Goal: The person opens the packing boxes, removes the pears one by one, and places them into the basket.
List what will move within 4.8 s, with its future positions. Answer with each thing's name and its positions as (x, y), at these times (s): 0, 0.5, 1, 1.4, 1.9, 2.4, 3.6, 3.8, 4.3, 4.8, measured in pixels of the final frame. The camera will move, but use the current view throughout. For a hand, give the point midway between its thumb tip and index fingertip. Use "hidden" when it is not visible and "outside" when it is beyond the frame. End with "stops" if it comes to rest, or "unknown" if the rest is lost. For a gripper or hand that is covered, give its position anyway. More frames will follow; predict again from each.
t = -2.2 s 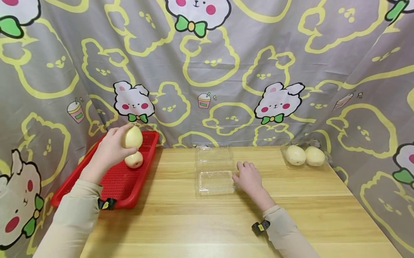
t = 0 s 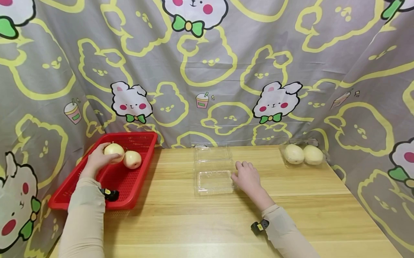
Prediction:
yellow pear: (114, 153) (113, 157) (113, 164) (114, 169) (113, 171) (113, 170) stops

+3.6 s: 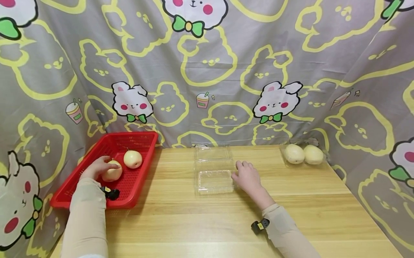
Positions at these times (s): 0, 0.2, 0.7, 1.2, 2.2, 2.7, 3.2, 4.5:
left hand: (111, 162) (111, 160) (110, 150) (111, 142) (127, 135) (141, 135) (158, 139) (209, 142)
right hand: (237, 173) (237, 173) (236, 172) (236, 172) (235, 172) (236, 168) (240, 165) (276, 155)

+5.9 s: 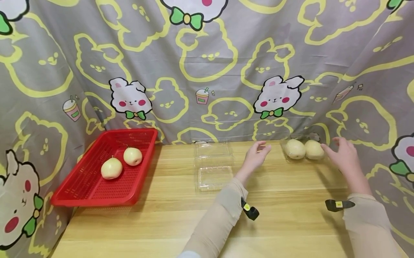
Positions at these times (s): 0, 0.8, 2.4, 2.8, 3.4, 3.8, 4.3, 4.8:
clear plastic box with two pears: (305, 149) (305, 149) (304, 150) (300, 152) (292, 156) (285, 159) (275, 163) (271, 166)
left hand: (271, 144) (283, 147) (292, 151) (288, 154) (279, 159) (272, 163) (261, 168) (256, 171)
right hand: (332, 141) (335, 141) (331, 146) (326, 148) (315, 152) (308, 155) (299, 159) (300, 166)

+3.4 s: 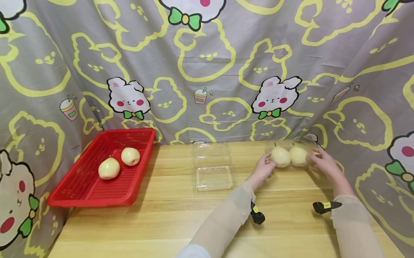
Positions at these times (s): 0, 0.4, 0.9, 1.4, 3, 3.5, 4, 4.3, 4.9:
clear plastic box with two pears: (289, 156) (282, 159) (273, 163) (269, 166) stops
left hand: (276, 159) (269, 162) (258, 167) (254, 171) (290, 176) (295, 176) (300, 180) (297, 179) (292, 179)
right hand: (312, 152) (305, 155) (296, 159) (297, 166) (297, 169) stops

